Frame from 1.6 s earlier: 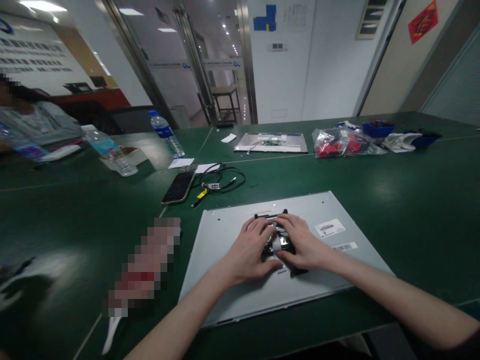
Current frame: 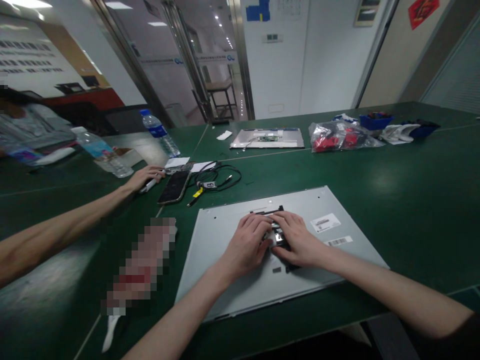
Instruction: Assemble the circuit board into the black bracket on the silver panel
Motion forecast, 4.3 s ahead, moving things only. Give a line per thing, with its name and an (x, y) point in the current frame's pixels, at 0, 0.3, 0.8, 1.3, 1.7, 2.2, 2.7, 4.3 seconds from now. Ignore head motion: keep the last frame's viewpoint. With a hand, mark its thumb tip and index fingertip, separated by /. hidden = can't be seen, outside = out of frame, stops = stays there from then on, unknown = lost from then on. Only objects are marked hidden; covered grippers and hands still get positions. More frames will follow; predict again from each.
silver panel with black bracket: (275, 250) (275, 250) (275, 250) (275, 250) (275, 250) (275, 250) (275, 250) (287, 259)
left hand: (268, 239)/(273, 235) (270, 241)/(275, 238) (272, 248)/(276, 241) (273, 252)/(276, 240) (271, 251)/(275, 240) (267, 253)/(275, 242) (267, 254)/(273, 239) (204, 319)/(191, 295)
right hand: (277, 248)/(268, 220) (276, 248)/(267, 219) (276, 251)/(269, 218) (278, 256)/(269, 217) (277, 248)/(268, 219) (281, 248)/(271, 218) (283, 245)/(274, 218) (345, 298)/(337, 271)

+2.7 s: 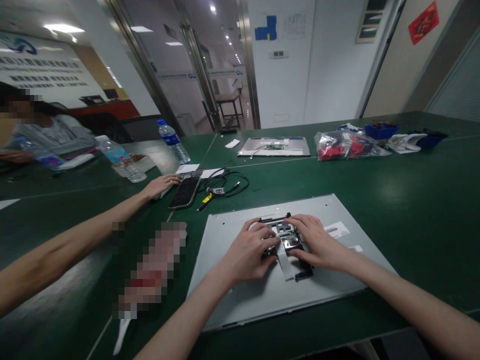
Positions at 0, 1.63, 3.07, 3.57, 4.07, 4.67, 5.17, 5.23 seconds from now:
silver panel with black bracket: (285, 259) (297, 265) (466, 203) (464, 200) (462, 198) (358, 288) (329, 292) (329, 292)
left hand: (277, 260)/(283, 245) (215, 324)/(202, 299) (265, 300)/(265, 273) (264, 303)/(264, 274) (263, 308)/(262, 277) (255, 300)/(254, 271) stops
right hand: (293, 251)/(284, 224) (358, 309)/(349, 280) (397, 227)/(405, 219) unknown

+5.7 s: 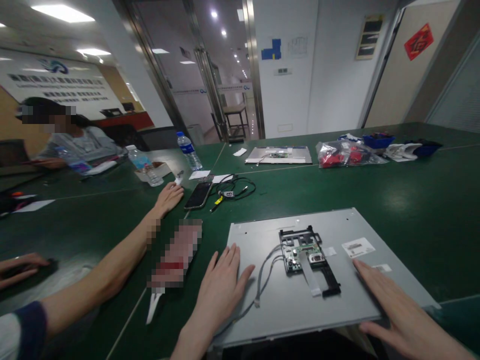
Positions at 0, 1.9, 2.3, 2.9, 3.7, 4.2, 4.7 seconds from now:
silver panel with black bracket: (309, 270) (295, 263) stops
green circuit board with ribbon cable: (302, 256) (302, 256) (298, 243) (293, 241) (290, 239) stops
left hand: (252, 268)/(242, 249) (274, 261)/(262, 245) (290, 252)/(291, 241) (291, 249)/(290, 243) (291, 267)/(291, 237) (286, 265)/(285, 224) (285, 265)/(285, 225)

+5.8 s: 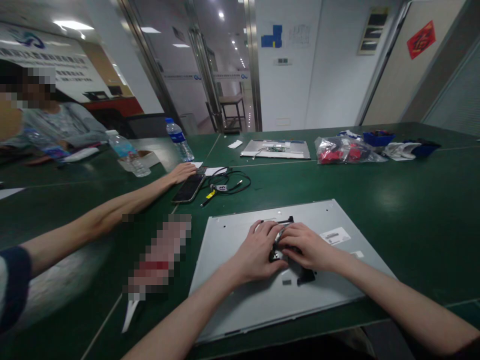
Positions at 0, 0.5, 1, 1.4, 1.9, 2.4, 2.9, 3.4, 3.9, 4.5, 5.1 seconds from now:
left hand: (286, 266)/(290, 232) (287, 266)/(290, 234) (287, 267)/(289, 235) (286, 269)/(288, 237) (286, 271)/(288, 238) stops
right hand: (285, 252)/(281, 253) (285, 256)/(279, 250) (286, 257)/(279, 250) (285, 261)/(279, 252) (284, 256)/(278, 253) (286, 262)/(276, 252) (286, 259)/(278, 249) (285, 254)/(282, 246) (287, 259)/(283, 247) stops

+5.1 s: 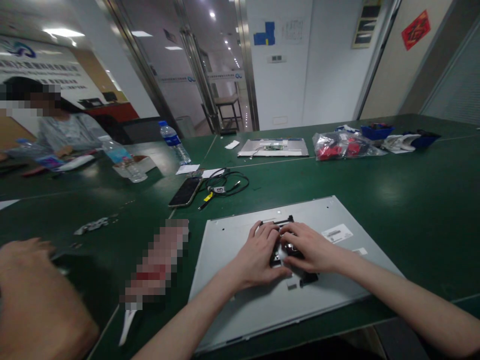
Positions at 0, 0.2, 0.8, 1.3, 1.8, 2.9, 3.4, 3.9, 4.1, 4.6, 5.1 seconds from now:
left hand: (293, 276)/(286, 242) (293, 275)/(287, 242) (290, 270)/(288, 242) (286, 265)/(289, 240) (288, 268)/(290, 240) (286, 264)/(288, 243) (286, 267)/(290, 241) (285, 260)/(287, 247) (285, 261)/(288, 244) (287, 265)/(290, 246) (286, 265)/(290, 242)
right hand: (288, 260)/(283, 249) (288, 260)/(282, 248) (289, 260)/(281, 248) (290, 258)/(283, 250) (288, 258)/(283, 250) (289, 259)/(285, 255) (290, 261)/(284, 254) (290, 261)/(283, 253) (291, 264)/(283, 254) (290, 281)/(279, 252) (292, 260)/(285, 254)

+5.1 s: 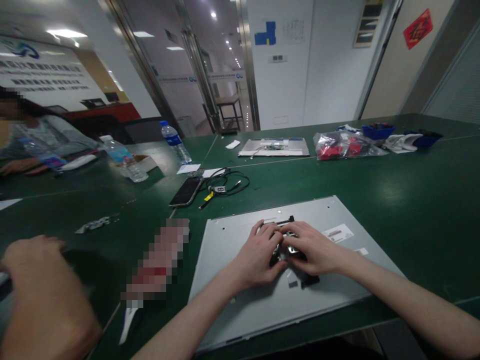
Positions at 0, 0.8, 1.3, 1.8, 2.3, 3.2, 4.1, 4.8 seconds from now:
green circuit board with ribbon cable: (283, 248) (282, 249) (282, 249) (282, 248) (282, 248) (282, 249) (279, 236) (280, 234)
left hand: (286, 265)/(290, 242) (285, 266)/(288, 245) (292, 281)/(291, 242) (287, 264)/(287, 246) (285, 260)/(289, 244) (283, 269)/(288, 242) (272, 259)/(277, 242) (268, 255)/(280, 239)
right hand: (292, 259)/(285, 253) (291, 263)/(284, 254) (292, 278)/(279, 250) (289, 281)/(284, 254) (290, 263)/(284, 252) (288, 267)/(282, 250) (303, 213)/(302, 207) (308, 217)/(302, 213)

